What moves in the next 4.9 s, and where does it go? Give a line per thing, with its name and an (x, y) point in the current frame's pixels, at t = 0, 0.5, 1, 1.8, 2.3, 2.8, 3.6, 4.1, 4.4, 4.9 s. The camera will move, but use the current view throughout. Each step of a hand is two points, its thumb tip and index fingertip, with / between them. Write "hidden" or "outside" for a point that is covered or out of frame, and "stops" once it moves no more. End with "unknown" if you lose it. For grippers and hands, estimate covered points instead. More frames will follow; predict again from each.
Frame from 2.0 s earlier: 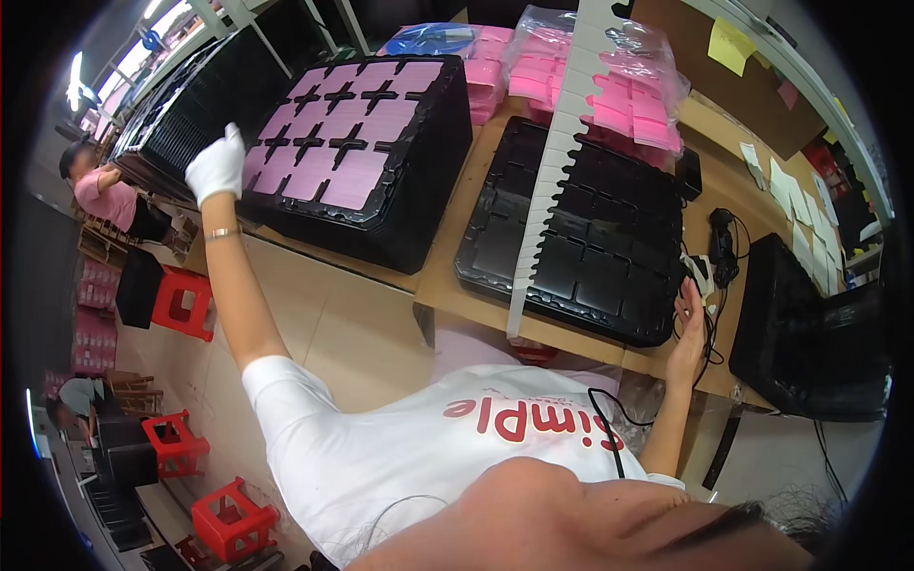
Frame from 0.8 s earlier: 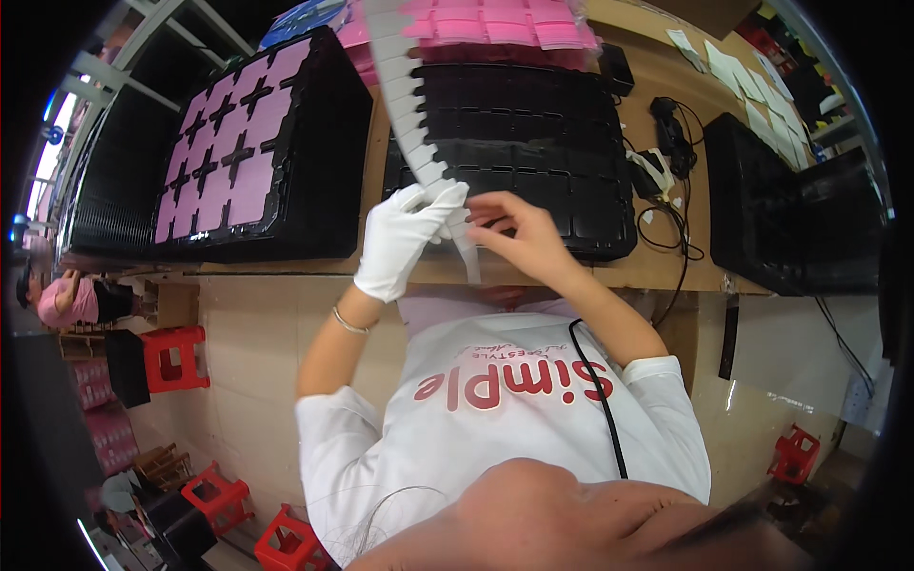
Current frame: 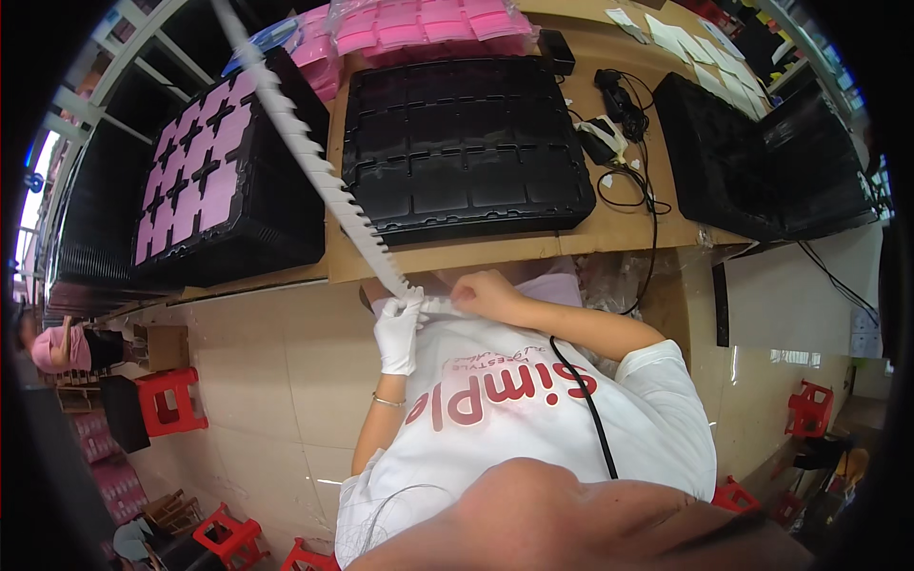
long white strip of adhesive tabs: (317, 171) (270, 153) (312, 111) (303, 126) (305, 146) (316, 148) (324, 149) (301, 149) (340, 133) (347, 131)
small white adhesive tab: (444, 304) (385, 111) (382, 98) hidden hidden hidden hidden hidden hidden hidden
small white adhesive tab: hidden hidden hidden hidden (371, 217) (382, 210) (380, 210) (403, 206) hidden hidden
small white adhesive tab: hidden hidden hidden hidden hidden hidden hidden hidden (388, 223) (527, 78)
left hand: (419, 294)/(418, 299) (351, 216)/(352, 224) (368, 208)/(364, 218) (347, 194)/(351, 199) (322, 218)/(327, 228) (349, 216)/(351, 221) (349, 215)/(351, 224) (341, 217)/(342, 223) (358, 195)/(360, 199) (382, 188)/(382, 196)
right hand: (456, 305)/(455, 299) (392, 108)/(396, 104) (386, 94)/(394, 84) (408, 178)/(397, 187) (380, 214)/(382, 206) (383, 202)/(390, 195) (381, 205)/(386, 197) (400, 198)/(392, 197) (397, 224)/(398, 219) (531, 75)/(532, 73)

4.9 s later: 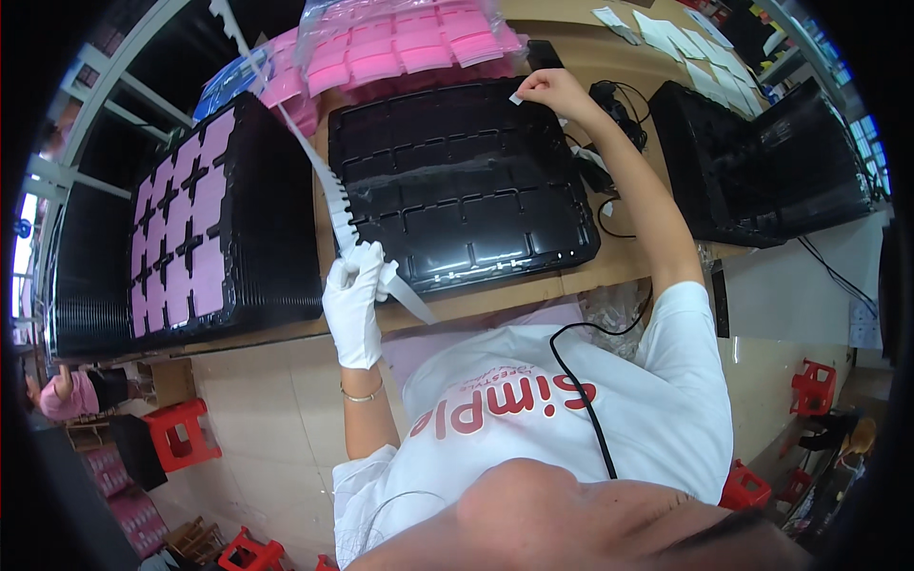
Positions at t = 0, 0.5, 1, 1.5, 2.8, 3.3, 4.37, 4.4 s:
long white strip of adhesive tabs: (328, 186) (330, 178) (355, 159) (371, 158) (340, 164) stops
small white adhesive tab: (516, 98) (516, 100) (516, 224) hidden hidden hidden hidden hidden
left hand: (375, 249)/(375, 257) (381, 252)/(379, 263) (425, 247)/(421, 250) (445, 231)/(442, 230) (375, 326)/(357, 325) (404, 98)/(388, 104) (303, 91)/(321, 90) (307, 93)/(320, 94)
right hand: (520, 94)/(520, 92) (516, 95)/(522, 92) (515, 207)/(497, 211) (511, 286)/(513, 281) (674, 332)/(680, 330) (459, 50)/(451, 37) (480, 44)/(492, 41) (486, 46)/(487, 49)

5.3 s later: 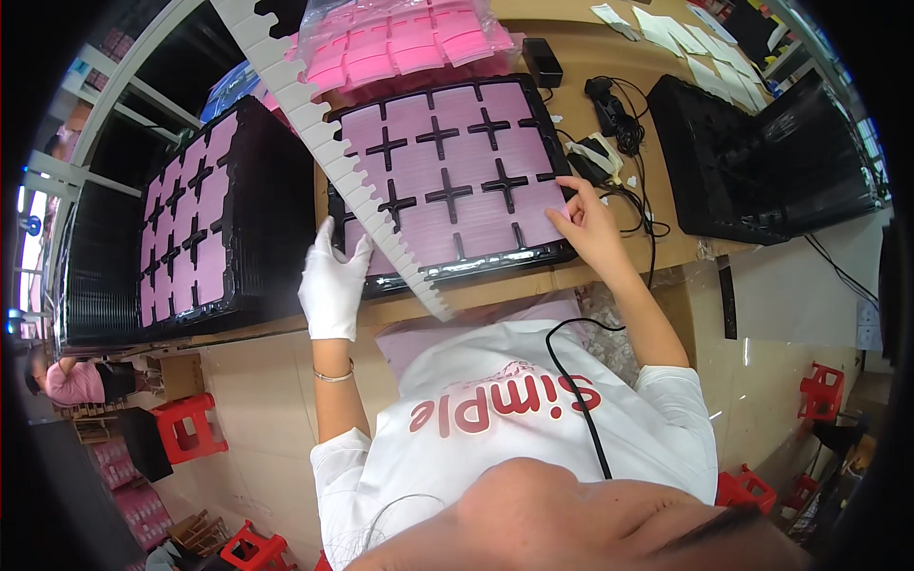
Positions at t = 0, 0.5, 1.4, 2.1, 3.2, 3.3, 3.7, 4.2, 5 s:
long white strip of adhesive tabs: (340, 171) (340, 171) (340, 171) (340, 171) (340, 171) (340, 171) (304, 202) (278, 203) (292, 182)
black plastic tray: (447, 178) (447, 178) (445, 169) (194, 209) (185, 229) stops
pink slotted foam sheet: (447, 174) (454, 177) (444, 162) (191, 208) (182, 227) stops
small white adhesive tab: hidden hidden hidden hidden hidden hidden hidden (403, 274) (366, 132)
left hand: (368, 244)/(329, 226) (378, 149)/(366, 127) (344, 232)/(327, 222) (120, 299)/(120, 294) (228, 283)/(230, 269) (365, 272)/(326, 243) (359, 246)/(365, 235) (371, 244)/(373, 244) (364, 238)/(361, 247)
right hand: (553, 214)/(562, 185) (501, 114)/(503, 90) (567, 214)/(574, 174) (610, 210)/(600, 173) (557, 210)/(538, 188) (495, 229)/(480, 213) (422, 299)/(427, 291) (422, 283)/(419, 276) (367, 131)/(373, 121)

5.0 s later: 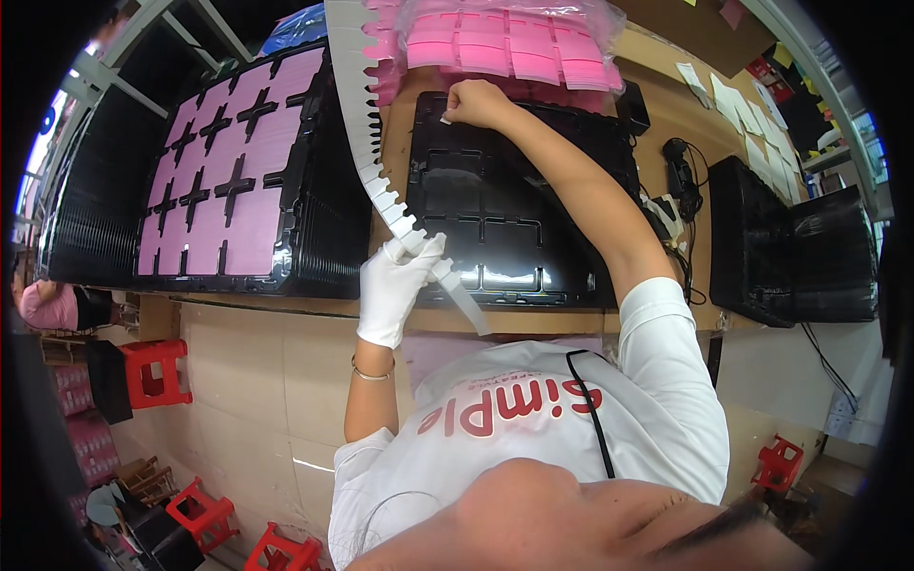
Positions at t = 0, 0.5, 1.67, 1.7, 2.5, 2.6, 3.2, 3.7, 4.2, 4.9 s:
long white strip of adhesive tabs: (363, 150) (362, 147) (325, 184) (327, 185) (374, 173) (391, 164) (376, 101) (384, 117) (494, 146) (499, 136)
small white adhesive tab: hidden hidden hidden hidden (455, 277) (465, 270) (592, 136) (605, 178) (589, 280) hidden
small white adhesive tab: hidden hidden hidden hidden hidden hidden hidden hidden (550, 277) (613, 255)
left hand: (443, 238)/(433, 245) (437, 236)/(429, 235) (410, 262)/(404, 256) (411, 262)/(404, 256) (444, 256)/(447, 254) (459, 250)/(458, 249) (469, 235)/(461, 241) (480, 239)/(472, 239) (539, 250)/(537, 251) (550, 259)/(541, 259)
right hand: (448, 118)/(455, 110) (451, 111)/(459, 108) (441, 245)/(447, 237) (442, 245)/(447, 238) (467, 284)/(468, 276) (482, 278)/(484, 276) (592, 132)/(599, 130) (615, 175)/(616, 175) (557, 281)/(561, 277) (615, 256)/(622, 254)

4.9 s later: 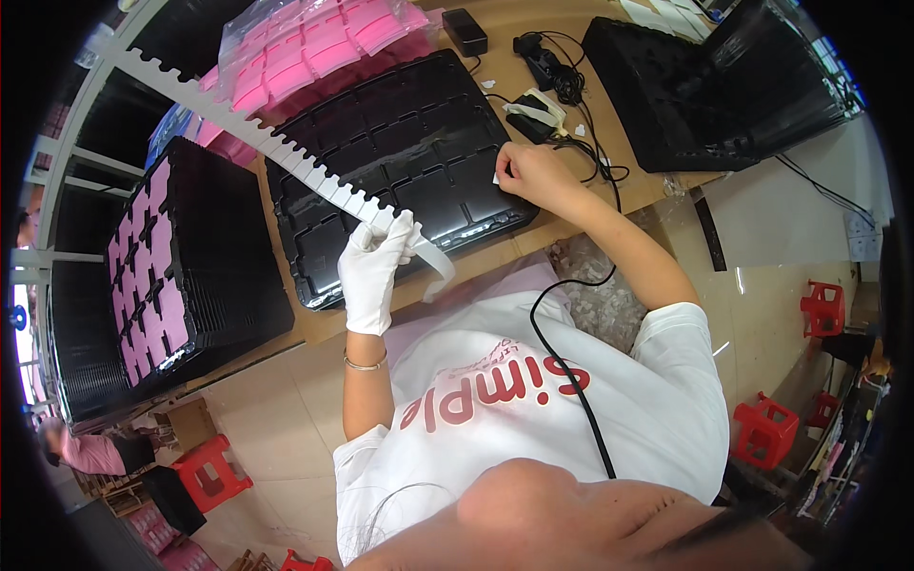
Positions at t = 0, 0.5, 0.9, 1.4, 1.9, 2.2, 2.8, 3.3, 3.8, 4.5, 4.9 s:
long white strip of adhesive tabs: (278, 150) (301, 140) (371, 92) (396, 65) (324, 121) (326, 113) (357, 115) (156, 234) (180, 185) (283, 201) (283, 201)
left hand: (407, 217)/(404, 220) (421, 216)/(418, 216) (446, 188)/(445, 194) (465, 191)/(466, 190) (471, 185)/(480, 186) (479, 186)/(480, 189) (405, 321)/(412, 307) (384, 365)/(379, 334) (263, 315)/(317, 308) (284, 108)/(296, 112) (234, 138)/(262, 128)
right hand: (499, 177)/(506, 171) (681, 239)/(683, 227) (477, 268)/(471, 246) (531, 205)/(511, 198) (536, 213)/(517, 199) (504, 223)/(494, 199) (548, 152)/(541, 140) (336, 50)/(329, 41) (341, 59)/(338, 48) (319, 18)/(327, 15) (369, 41)/(390, 20)

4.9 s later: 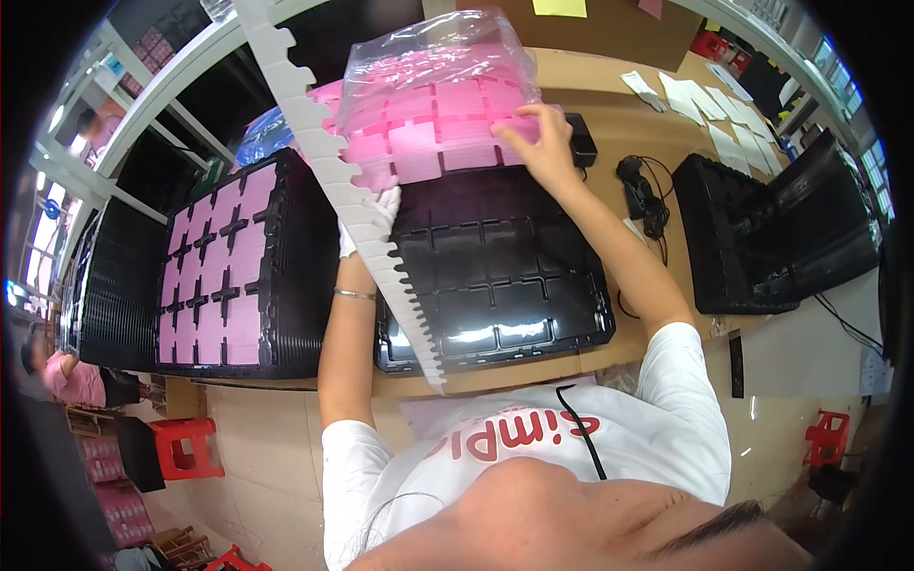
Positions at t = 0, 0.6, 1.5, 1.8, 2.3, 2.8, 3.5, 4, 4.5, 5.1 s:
long white strip of adhesive tabs: (357, 214) (357, 214) (357, 214) (357, 214) (357, 214) (357, 214) (357, 214) (357, 214) (357, 214) (425, 272)
black plastic tray: (490, 264) (490, 264) (490, 264) (490, 264) (490, 264) (484, 261) (368, 262) (227, 251) (219, 286) (219, 286)
pink slotted foam sheet: (440, 131) (488, 241) (490, 258) (491, 262) (495, 265) (487, 266) (367, 264) (222, 250) (214, 283) (214, 283)
left hand: (347, 171)/(372, 169) (388, 304)/(385, 320) (415, 216)/(400, 202) (408, 244)/(406, 219) (391, 336)/(386, 326) (379, 308)/(357, 295) (219, 319)/(202, 295) (142, 323)/(133, 318) (257, 346)/(251, 319) (443, 352)/(432, 343)
right hand: (504, 129)/(526, 114) (581, 293)/(593, 266) (545, 193)/(545, 174) (567, 227)/(558, 212) (601, 328)/(593, 300) (602, 311)/(615, 267) (647, 320)/(651, 261) (602, 316)/(592, 284) (552, 485)/(527, 490) (491, 359)/(484, 349)

